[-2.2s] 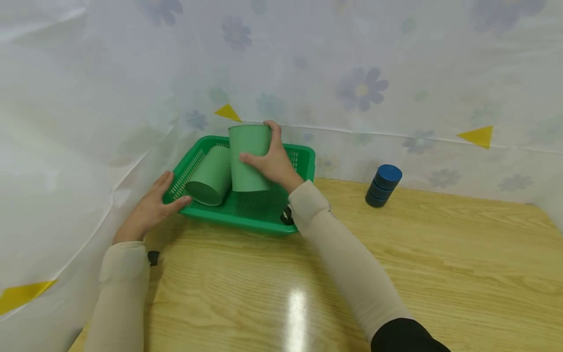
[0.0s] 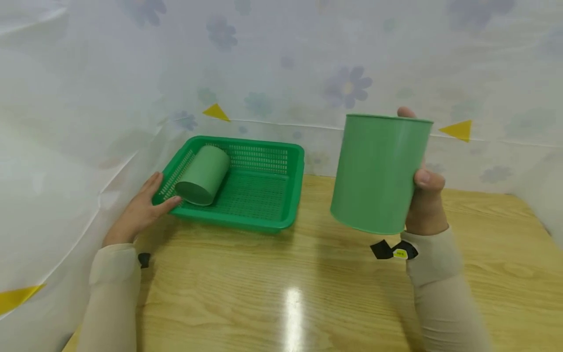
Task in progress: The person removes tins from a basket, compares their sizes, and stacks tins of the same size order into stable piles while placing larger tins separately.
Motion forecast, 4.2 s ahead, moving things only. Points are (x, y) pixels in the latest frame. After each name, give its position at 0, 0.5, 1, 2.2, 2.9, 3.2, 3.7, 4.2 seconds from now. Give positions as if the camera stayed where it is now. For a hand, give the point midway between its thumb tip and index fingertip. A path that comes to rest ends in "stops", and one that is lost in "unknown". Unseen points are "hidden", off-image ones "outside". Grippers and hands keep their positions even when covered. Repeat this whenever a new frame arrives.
large green tin: hidden (453, 197) (461, 202) (439, 189) (435, 192) stops

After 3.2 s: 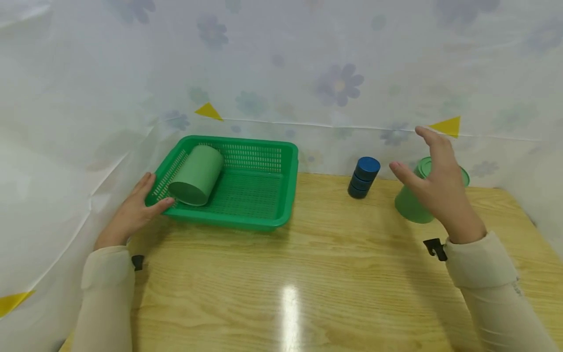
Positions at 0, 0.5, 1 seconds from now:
right hand: (407, 145) (327, 133) (261, 126)

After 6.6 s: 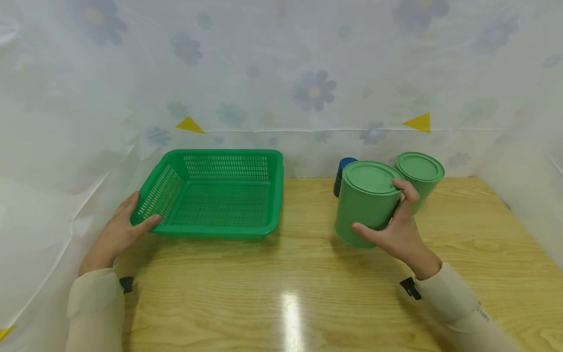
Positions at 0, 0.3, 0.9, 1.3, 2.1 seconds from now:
large green tin: (366, 203) (388, 208) (424, 226) (437, 230) (440, 237)
right hand: (376, 203) (397, 209) (435, 225) (450, 235) (456, 241)

